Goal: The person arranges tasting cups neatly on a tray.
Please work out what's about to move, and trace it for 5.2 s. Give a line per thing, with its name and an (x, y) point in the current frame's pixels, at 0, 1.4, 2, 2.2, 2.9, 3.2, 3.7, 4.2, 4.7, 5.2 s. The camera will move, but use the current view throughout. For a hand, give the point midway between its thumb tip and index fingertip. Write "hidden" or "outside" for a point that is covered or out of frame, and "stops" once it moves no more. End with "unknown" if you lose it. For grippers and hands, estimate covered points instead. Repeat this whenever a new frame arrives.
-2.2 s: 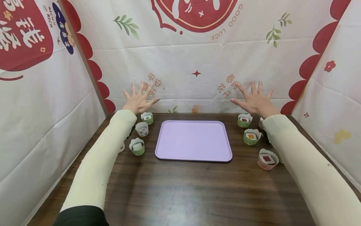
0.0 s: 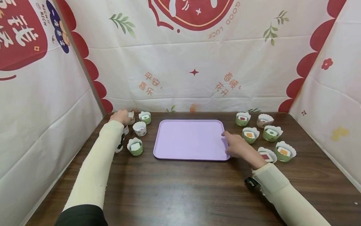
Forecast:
pale pink paper cup with dark-centered sample: (130, 117) (133, 105) (145, 105) (149, 105) (167, 116) (169, 122) stops
left hand: (136, 119) (137, 104) (151, 103) (155, 103) (172, 115) (174, 120) (174, 122) (175, 121) (173, 120) (167, 112)

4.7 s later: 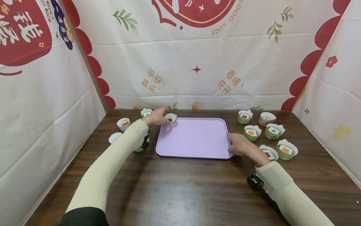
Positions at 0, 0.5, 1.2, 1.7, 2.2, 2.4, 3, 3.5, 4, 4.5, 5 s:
green paper cup with green-centered sample: (147, 114) (147, 114) (147, 114) (147, 114) (148, 115) (148, 115) (147, 114) (152, 109) (165, 106) (176, 105) (184, 109)
left hand: (175, 117) (169, 109) (153, 108) (153, 109) (154, 114) (154, 114) (152, 112) (158, 106) (171, 103) (183, 103) (191, 108)

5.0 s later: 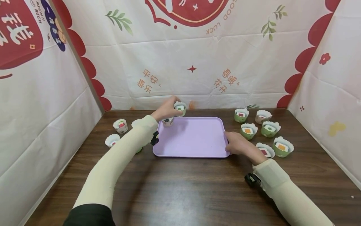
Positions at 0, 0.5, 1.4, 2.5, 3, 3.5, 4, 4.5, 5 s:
green paper cup with green-centered sample: (180, 109) (183, 113) (181, 120) stops
left hand: (187, 108) (190, 113) (188, 117) (189, 110) (178, 109) (162, 111) (135, 110) (125, 120) (125, 124)

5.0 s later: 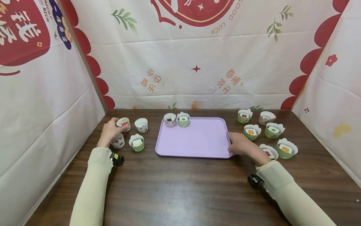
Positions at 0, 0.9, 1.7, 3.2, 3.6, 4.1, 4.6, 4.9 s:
white patterned paper cup with red and yellow sample: (124, 124) (123, 119) (130, 112) (170, 115) (182, 115) (194, 114) (200, 115) (201, 117)
left hand: (128, 123) (128, 117) (136, 111) (176, 113) (189, 113) (200, 112) (206, 114) (206, 115)

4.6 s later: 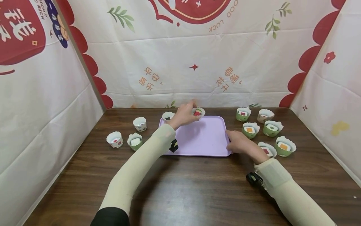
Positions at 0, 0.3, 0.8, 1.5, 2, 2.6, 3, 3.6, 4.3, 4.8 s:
left hand: (204, 112) (205, 113) (203, 118) (201, 119) (204, 112) (191, 113) (171, 110) (149, 111) (146, 119) (147, 121)

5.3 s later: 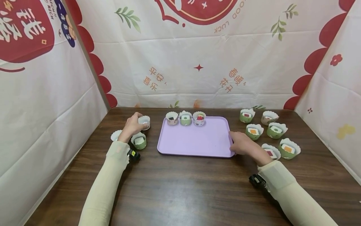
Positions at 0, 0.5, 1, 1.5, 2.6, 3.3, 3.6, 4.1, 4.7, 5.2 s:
white patterned paper cup with pale sample: (144, 122) (143, 118) (152, 115) (167, 115) (213, 110) (217, 119) stops
left hand: (150, 120) (149, 115) (159, 113) (174, 114) (219, 109) (222, 118) (221, 119) (221, 118) (222, 114) (205, 115)

